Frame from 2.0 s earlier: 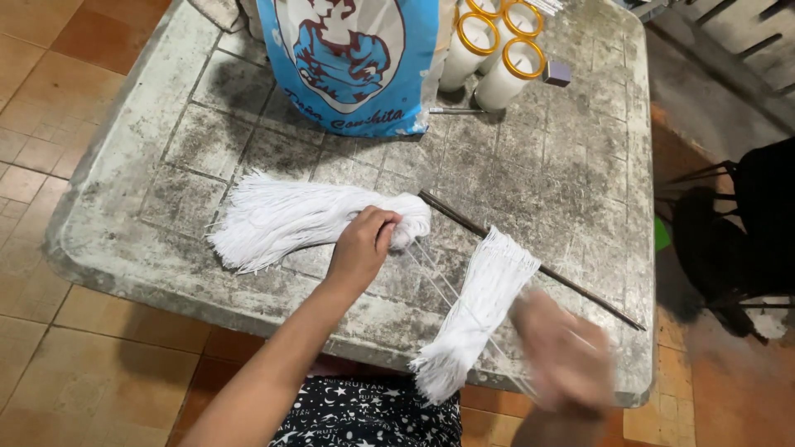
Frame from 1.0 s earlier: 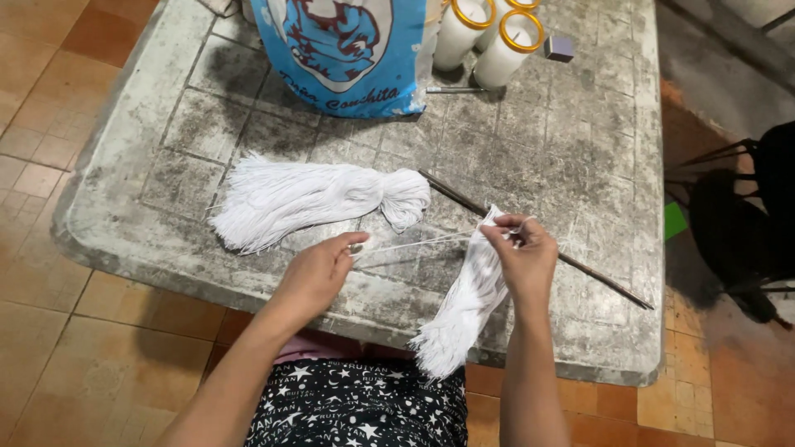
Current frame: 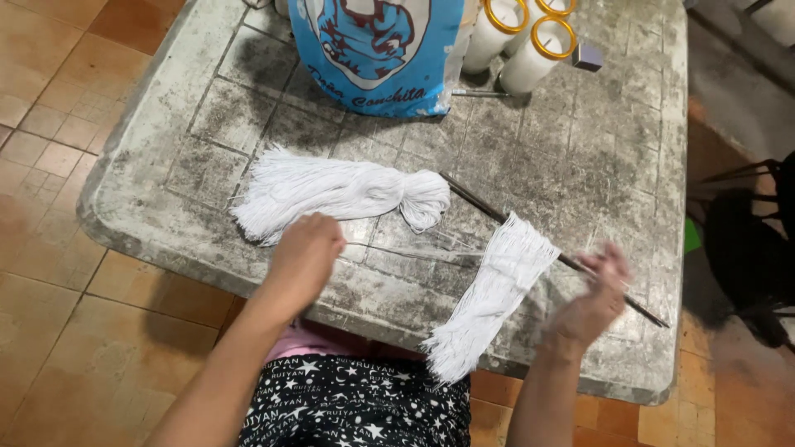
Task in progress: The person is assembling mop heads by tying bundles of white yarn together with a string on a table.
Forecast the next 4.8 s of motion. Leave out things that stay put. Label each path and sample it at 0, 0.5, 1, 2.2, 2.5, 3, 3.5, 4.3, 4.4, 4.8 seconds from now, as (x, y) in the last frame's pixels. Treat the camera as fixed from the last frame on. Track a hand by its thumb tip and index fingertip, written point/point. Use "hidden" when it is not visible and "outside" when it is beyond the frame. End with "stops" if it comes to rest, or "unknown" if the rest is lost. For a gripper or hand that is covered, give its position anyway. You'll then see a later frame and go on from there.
thin white string: (416, 252) (434, 261) (445, 260) (434, 267) (468, 248) (476, 234) (458, 251) (442, 269) (433, 265) (480, 259)
left hand: (338, 254)/(333, 254) (420, 279)/(421, 267) (430, 270)/(428, 257) (436, 251)/(437, 250) (438, 262)/(442, 222) (385, 241)/(388, 246) (396, 234)/(388, 228) (450, 271)/(454, 267) (456, 275)/(464, 264) (468, 298)/(459, 304)
right hand: (612, 266)/(610, 244) (424, 288)/(429, 255) (445, 266)/(428, 270) (428, 277)/(413, 284) (445, 261)/(443, 253) (554, 228)/(559, 240) (543, 227)/(570, 219) (469, 277)/(465, 272) (479, 275)/(480, 268) (481, 259)/(488, 255)

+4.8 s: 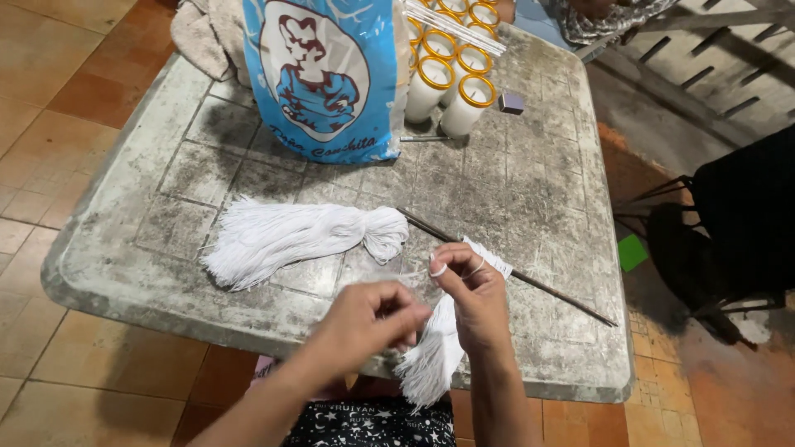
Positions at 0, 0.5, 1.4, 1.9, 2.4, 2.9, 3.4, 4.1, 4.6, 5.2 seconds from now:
thin white string: (430, 271) (426, 272) (407, 283) (404, 275) (417, 272) (411, 274) (425, 282) (409, 302) stops
left hand: (423, 306)/(416, 313) (419, 275)/(423, 266) (401, 263)/(402, 269) (392, 255)/(390, 261) (414, 267)/(404, 279) (403, 273)/(395, 272) (411, 293)/(407, 280) (383, 277)/(391, 276) (373, 241)/(386, 240) (374, 242)/(388, 241)
right hand: (432, 271)/(437, 267) (427, 283)/(431, 279) (422, 273)/(424, 284) (418, 282)/(419, 286) (412, 284)/(411, 278) (412, 280)/(410, 291) (450, 260)/(411, 241) (465, 255)/(448, 259) (402, 253)/(407, 244) (411, 256)/(412, 252)

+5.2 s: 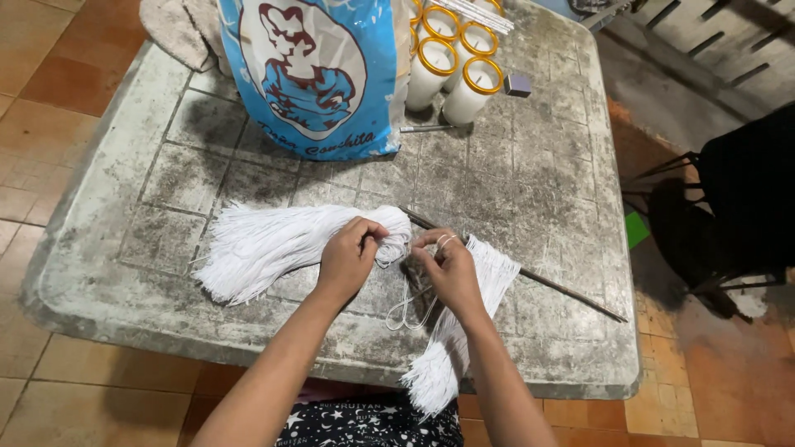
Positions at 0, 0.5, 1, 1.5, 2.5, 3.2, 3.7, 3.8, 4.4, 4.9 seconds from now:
thin white string: (405, 308) (407, 305) (485, 384) (425, 263) (338, 293) (336, 295) (349, 291) (355, 287) (421, 260) (416, 282)
left hand: (370, 240)/(385, 239) (371, 240)/(384, 238) (372, 232)/(388, 229) (371, 297)/(396, 274) (324, 296)/(319, 297) (320, 304)/(316, 302) (343, 303)/(332, 301) (351, 293)/(348, 277) (339, 273)/(339, 274) (401, 287)/(399, 284)
right hand: (411, 254)/(412, 250) (403, 257)/(407, 253) (474, 351)/(480, 350) (476, 245)/(486, 242) (344, 301)/(349, 294) (346, 300)/(351, 294) (345, 309)/(345, 296) (349, 305)/(351, 296) (490, 248)/(498, 252) (462, 265)/(427, 283)

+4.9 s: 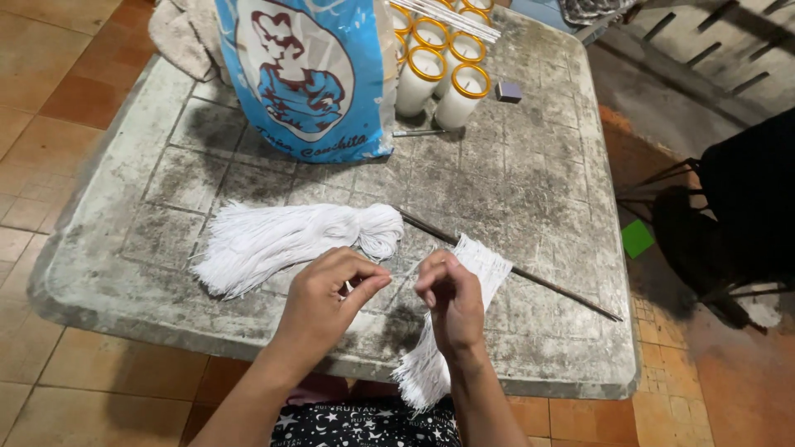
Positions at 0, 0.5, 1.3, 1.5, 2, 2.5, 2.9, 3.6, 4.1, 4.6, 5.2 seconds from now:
thin white string: (405, 276) (385, 274) (401, 288) (418, 288) (420, 287) (401, 292) (395, 282) (411, 293) (419, 299) (428, 287) (393, 270)
left hand: (389, 279)/(387, 275) (370, 291)/(373, 294) (402, 300)/(405, 293) (426, 325)/(415, 316) (410, 290)/(414, 282) (391, 275)/(393, 286) (373, 265)/(380, 277) (399, 278)/(405, 267) (406, 313)/(407, 323) (386, 304)/(400, 320) (364, 239)/(370, 234)
right hand: (450, 260)/(417, 278) (385, 272)/(393, 263) (416, 282)/(421, 280) (421, 282)/(428, 276) (418, 293)/(420, 293) (410, 286)/(414, 296) (408, 294)/(411, 294) (396, 307)/(397, 311) (440, 257)/(406, 243) (468, 247)/(448, 238) (394, 247)/(400, 246)

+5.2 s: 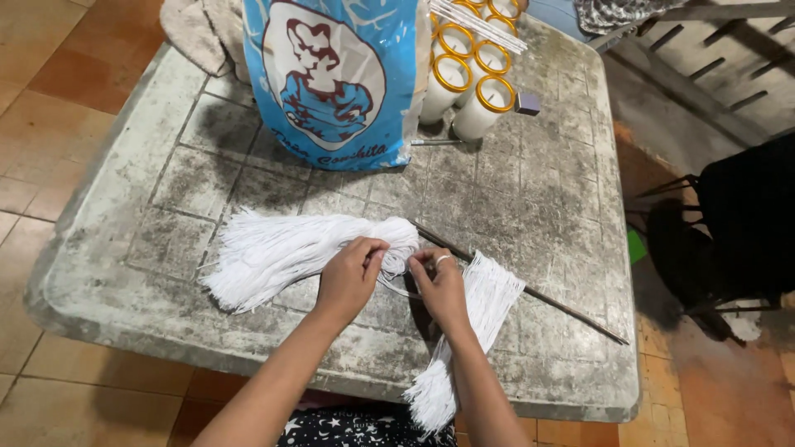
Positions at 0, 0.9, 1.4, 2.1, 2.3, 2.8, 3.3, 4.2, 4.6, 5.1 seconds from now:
thin white string: (405, 283) (437, 342) (407, 300) (353, 310) (354, 310) (398, 304) (413, 311) (442, 309) (428, 316) (488, 314)
left hand: (381, 253)/(387, 247) (391, 258)/(412, 250) (332, 323)/(343, 306) (320, 324)/(313, 320) (343, 319)/(335, 315) (395, 303)/(393, 306) (412, 323)/(412, 321) (424, 297)/(425, 289) (397, 301)/(392, 296) (372, 276)/(367, 276)
right hand: (408, 260)/(413, 258) (435, 330)/(444, 328) (484, 283)/(491, 275) (359, 326)/(360, 311) (345, 325)/(346, 312) (383, 318)/(385, 312) (418, 312)/(418, 308) (478, 286)/(470, 280) (495, 288)/(487, 282) (573, 308)/(565, 311)

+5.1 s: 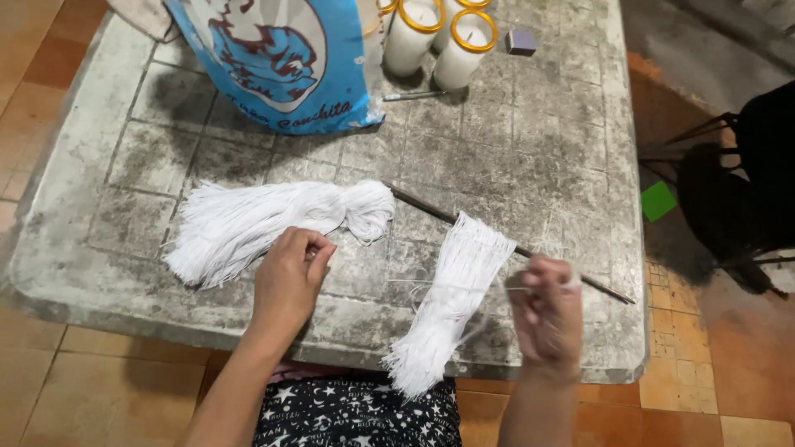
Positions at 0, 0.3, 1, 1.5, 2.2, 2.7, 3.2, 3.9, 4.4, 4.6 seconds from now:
thin white string: (453, 287) (474, 262) (602, 287) (502, 339) (417, 259) (418, 266) (426, 266) (469, 224) (513, 198) (504, 168)
left hand: (332, 250)/(327, 251) (456, 287)/(452, 229) (364, 185)/(371, 162) (354, 278)/(352, 277) (413, 263)/(417, 253) (411, 273)/(423, 251) (408, 279)/(424, 258) (341, 216)/(355, 205) (415, 139)/(413, 135) (458, 52)/(445, 66)
right hand: (549, 275)/(540, 279) (466, 271)/(472, 259) (714, 270)/(707, 271) (529, 289)/(536, 295) (421, 260)/(411, 262) (427, 256)/(417, 250) (437, 248)/(429, 245) (555, 218)/(556, 218) (599, 222)/(597, 223) (580, 233)/(580, 235)

